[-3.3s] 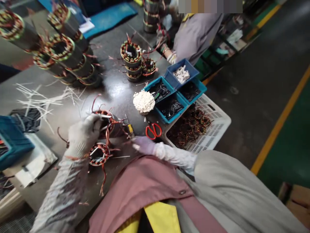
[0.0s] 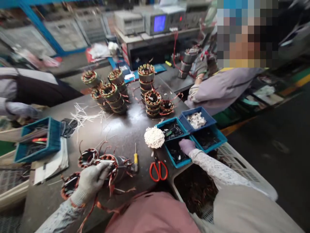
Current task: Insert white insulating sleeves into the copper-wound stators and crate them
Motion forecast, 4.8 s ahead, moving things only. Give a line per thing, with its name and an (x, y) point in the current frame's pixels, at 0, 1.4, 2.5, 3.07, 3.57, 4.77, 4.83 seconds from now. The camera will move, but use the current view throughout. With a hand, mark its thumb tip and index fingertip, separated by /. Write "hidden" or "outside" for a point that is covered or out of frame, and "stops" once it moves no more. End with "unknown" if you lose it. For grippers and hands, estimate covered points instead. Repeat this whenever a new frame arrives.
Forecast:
short black sleeve: hidden hidden (131, 163) (129, 161) (130, 166) (124, 168) (124, 168)

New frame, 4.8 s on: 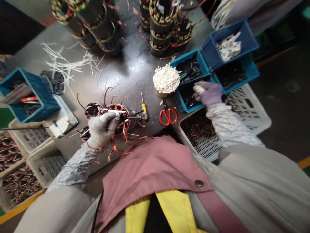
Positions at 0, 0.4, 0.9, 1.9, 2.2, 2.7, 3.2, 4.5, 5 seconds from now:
copper-wound stator: (117, 116) (118, 116) (119, 116) (117, 120) (116, 120) (118, 120) (121, 118) (107, 92) (105, 96)
bunch of white insulating sleeves: (115, 113) (116, 113) (116, 113) (84, 119) (123, 145) (103, 138) (116, 116) hidden (99, 102)
short black sleeve: (135, 117) (135, 117) hidden hidden hidden hidden hidden (108, 80) (107, 90)
short black sleeve: (196, 95) (143, 117) (141, 115) hidden hidden hidden hidden hidden hidden
left hand: (117, 117)/(117, 114) (118, 118)/(118, 116) (117, 120)/(118, 118) (92, 117)/(95, 122) (125, 149)/(127, 147) (105, 142)/(110, 134) (129, 136)/(128, 140) (118, 98)/(118, 97) (98, 103)/(103, 102)
right hand: (183, 93)/(182, 94) (143, 113)/(144, 115) (140, 118)/(140, 121) (131, 123)/(122, 121) (111, 131)/(120, 124) (120, 123)/(122, 123) (128, 131)/(124, 122) (130, 117)/(127, 115) (124, 111)/(125, 113)

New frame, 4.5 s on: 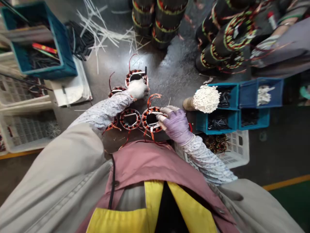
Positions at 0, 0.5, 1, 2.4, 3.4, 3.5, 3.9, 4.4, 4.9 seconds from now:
copper-wound stator: (152, 119) (153, 121) (155, 120) (155, 117) (154, 120) (153, 120) (153, 120) (151, 119) (160, 84)
bunch of white insulating sleeves: hidden (134, 91) hidden (156, 113) (132, 142) (131, 138) (141, 139) (140, 123) (139, 108)
short black sleeve: (146, 71) (147, 82) stops
left hand: (146, 93)/(145, 91) (134, 93)/(136, 92) (155, 112)/(155, 113) (150, 124)/(150, 126) (134, 144)/(134, 146) (131, 139)/(131, 143) (142, 136)/(144, 137) (157, 133)/(155, 130) (166, 97)/(166, 96)
right hand: (159, 120)/(156, 116) (155, 111)/(154, 112) (158, 128)/(157, 117) (156, 129)/(154, 121) (152, 119)/(153, 120) (159, 115)/(159, 115) (186, 118)/(183, 112) (149, 99)/(145, 100) (162, 123)/(157, 121)

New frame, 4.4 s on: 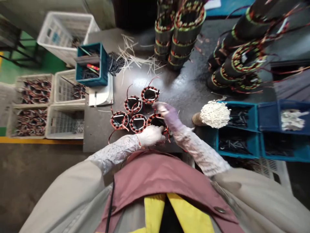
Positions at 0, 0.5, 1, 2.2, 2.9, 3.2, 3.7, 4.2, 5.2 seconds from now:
copper-wound stator: (157, 124) (170, 94) (168, 97) stops
bunch of white insulating sleeves: (145, 123) (147, 110) (148, 99) hidden (136, 144) (155, 126) (160, 124) (181, 128) (246, 140)
short black sleeve: hidden (178, 83) (175, 90) stops
left hand: (161, 138)/(160, 135) (175, 106)/(175, 105) (149, 98)/(148, 101) unknown
right hand: (156, 104)/(153, 105) (167, 129)/(163, 126) (155, 118)/(155, 118) (158, 133)/(157, 127) (155, 126)/(154, 125) (159, 134)/(160, 127) (162, 129)/(161, 124) (148, 110)/(144, 110) (231, 150)/(227, 144)

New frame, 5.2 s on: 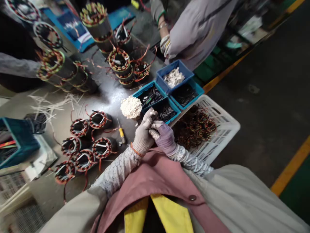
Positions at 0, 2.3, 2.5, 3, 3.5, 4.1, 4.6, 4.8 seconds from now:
bunch of white insulating sleeves: (153, 115) (103, 155) (108, 166) (76, 193) (74, 189) (70, 188) (68, 191) (67, 193)
long thin black sleeves: hidden (136, 109) (108, 162) (84, 150) (108, 143) (105, 124) (88, 118) (85, 122)
left hand: (151, 114)/(152, 109) (103, 164)/(104, 150) (107, 175)/(112, 159) (72, 195)/(87, 188) (67, 194)/(82, 185) (61, 192)/(79, 184) (59, 196)/(77, 187) (57, 200)/(76, 190)
right hand: (150, 129)/(148, 126) (128, 122)/(136, 119) (99, 170)/(108, 161) (81, 150)/(87, 149) (107, 148)/(109, 147) (105, 127)/(106, 127) (87, 122)/(89, 120) (85, 124)/(85, 123)

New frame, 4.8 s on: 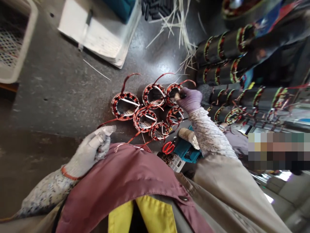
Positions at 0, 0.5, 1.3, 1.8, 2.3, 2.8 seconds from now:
bunch of white insulating sleeves: (111, 129) (101, 136) (101, 135) (103, 136) (97, 141) (90, 142)
long thin black sleeves: (182, 95) (170, 99) (166, 98) (159, 122) (153, 123) (139, 106)
left hand: (108, 132)/(113, 131) (96, 139)/(104, 136) (95, 139)/(103, 136) (99, 140)/(107, 137) (92, 144)/(102, 142) (84, 147)/(98, 141)
right hand: (178, 94)/(181, 96) (158, 97)/(162, 100) (157, 98)/(159, 100) (151, 120)/(155, 123) (148, 122)/(151, 122) (129, 106)/(134, 106)

